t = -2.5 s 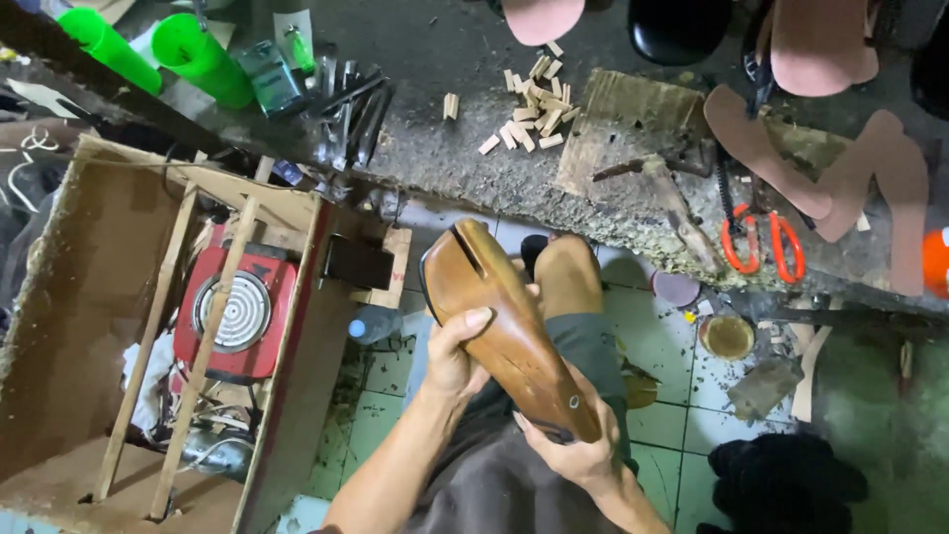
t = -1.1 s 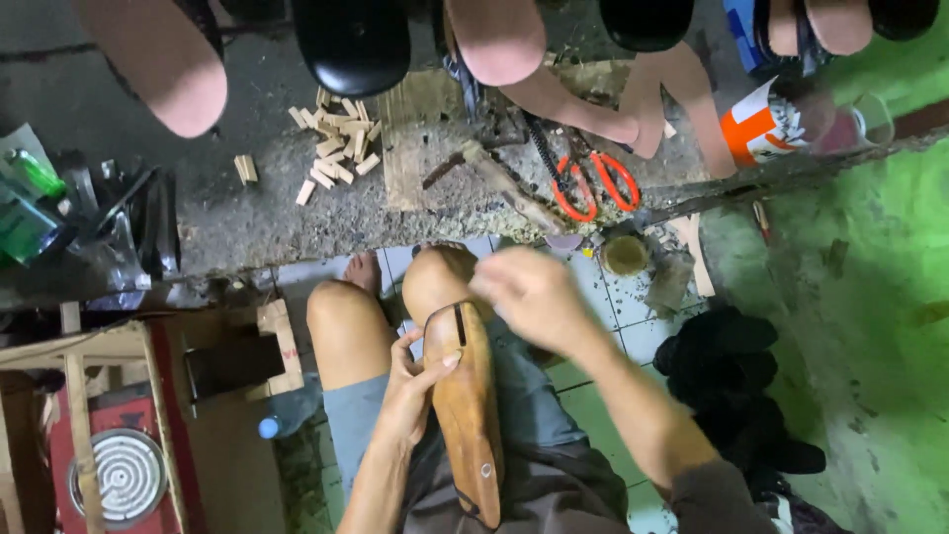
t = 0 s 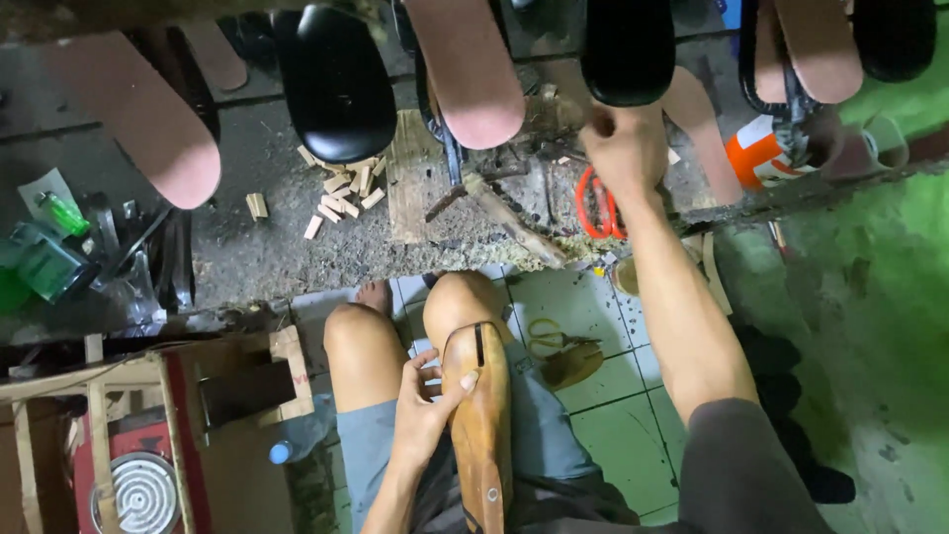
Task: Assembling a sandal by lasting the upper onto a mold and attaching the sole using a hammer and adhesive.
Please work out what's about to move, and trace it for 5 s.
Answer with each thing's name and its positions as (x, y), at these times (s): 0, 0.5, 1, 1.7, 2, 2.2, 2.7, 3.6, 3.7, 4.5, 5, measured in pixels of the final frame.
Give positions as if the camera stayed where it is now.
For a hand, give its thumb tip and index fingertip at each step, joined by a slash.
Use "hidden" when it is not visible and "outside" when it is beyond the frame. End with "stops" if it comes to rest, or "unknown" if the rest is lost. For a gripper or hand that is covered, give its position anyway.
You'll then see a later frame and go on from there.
textured black strap: hidden (546, 119) (458, 268) (438, 401) (428, 404) (428, 396) (434, 323) (447, 181) (448, 164) stops
thin smooth black strap: hidden hidden hidden hidden (632, 145) (635, 141) (620, 165) (535, 247) (586, 291) (470, 342) (460, 365)
long black strap: hidden hidden hidden hidden hidden hidden (448, 161) (472, 210) (468, 220) (470, 194) (470, 194)
left hand: (467, 378)/(440, 353) (472, 377)/(442, 353) (434, 362)/(424, 343) (430, 385)/(420, 360) (421, 393)/(414, 373) (420, 378)/(412, 358) (487, 184)/(477, 182) (462, 263)/(469, 266) (439, 232)/(445, 246) (453, 325)/(468, 304) (445, 353)/(446, 353)
right hand: (588, 128)/(586, 115) (578, 134)/(563, 114) (459, 300)/(449, 297) (612, 193)/(624, 173) (639, 167)/(650, 166) (641, 164)/(653, 154) (645, 195)/(640, 198) (561, 308)/(546, 317) (633, 341)/(619, 343) (522, 395)/(519, 388) (523, 383)/(512, 385)

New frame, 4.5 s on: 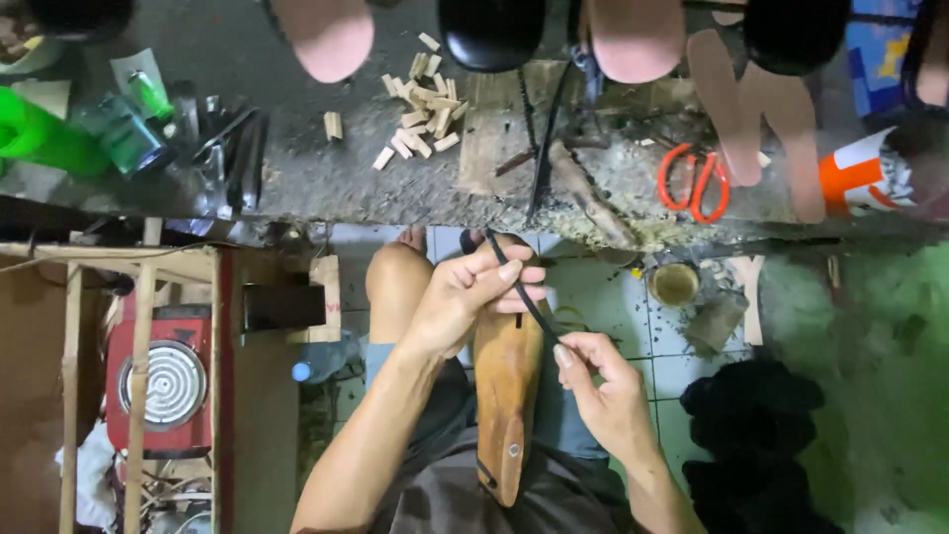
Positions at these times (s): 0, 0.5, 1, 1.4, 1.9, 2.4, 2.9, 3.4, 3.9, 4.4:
wooden shoe last with sandal insole: (506, 389) (506, 389) (506, 389) (506, 389) (506, 389) (508, 402) (481, 413) (483, 425) (478, 428) (486, 430)
thin smooth black strap: (523, 294) (505, 315) (521, 349) (529, 325) (518, 328) (511, 346) (471, 364) (469, 382) (461, 395) (469, 410)
left hand: (514, 272)/(529, 256) (494, 300)/(493, 301) (512, 359)/(515, 361) (487, 336)/(477, 345) (483, 334)/(476, 344) (459, 347)/(473, 340) (423, 361)/(436, 353) (426, 366)/(435, 362) (410, 377)/(423, 373) (420, 389)/(437, 380)
right hand: (563, 357)/(559, 350) (564, 346)/(552, 347) (560, 335)/(558, 331) (554, 328)/(562, 310) (552, 326)/(554, 326) (556, 332)/(548, 319) (524, 334)/(516, 330) (521, 353)/(508, 347) (524, 363)/(513, 361) (531, 372)/(516, 364)

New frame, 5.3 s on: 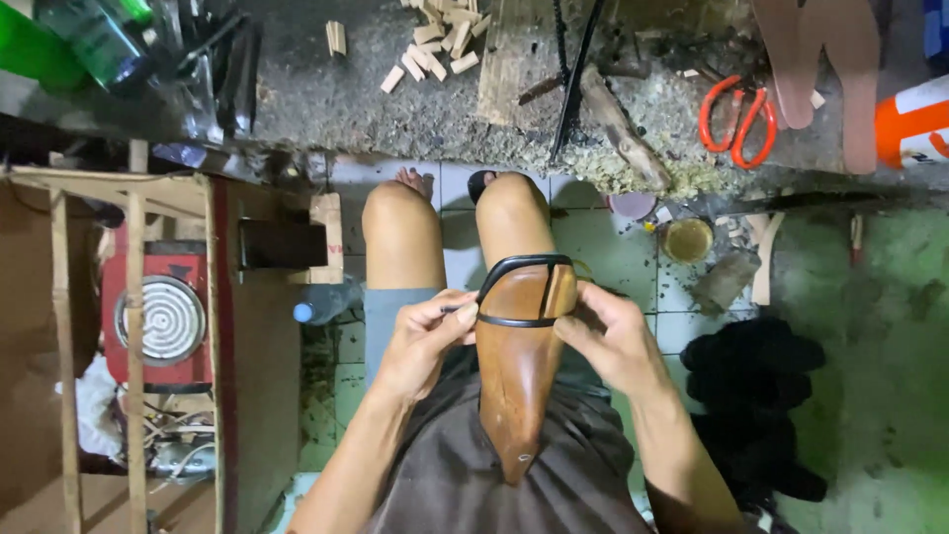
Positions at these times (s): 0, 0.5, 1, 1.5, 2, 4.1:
wooden shoe last with sandal insole: (520, 360) (535, 364) (540, 364) (544, 363) (534, 363) (486, 287)
thin smooth black strap: (515, 322) (527, 312) (529, 309) (539, 308) (524, 319) (461, 250)
wooden-handled hammer: (618, 126) (618, 126) (618, 126) (618, 126) (618, 126) (533, 262)
left hand: (473, 310)/(480, 298) (497, 312)/(501, 299) (502, 302)/(505, 297) (509, 291)/(513, 299) (513, 325)/(535, 276) (507, 283)/(483, 235)
right hand: (546, 316)/(536, 293) (556, 320)/(565, 248) (553, 321)/(576, 249) (555, 323)/(577, 248) (567, 162)/(582, 150) (540, 292)/(556, 304)

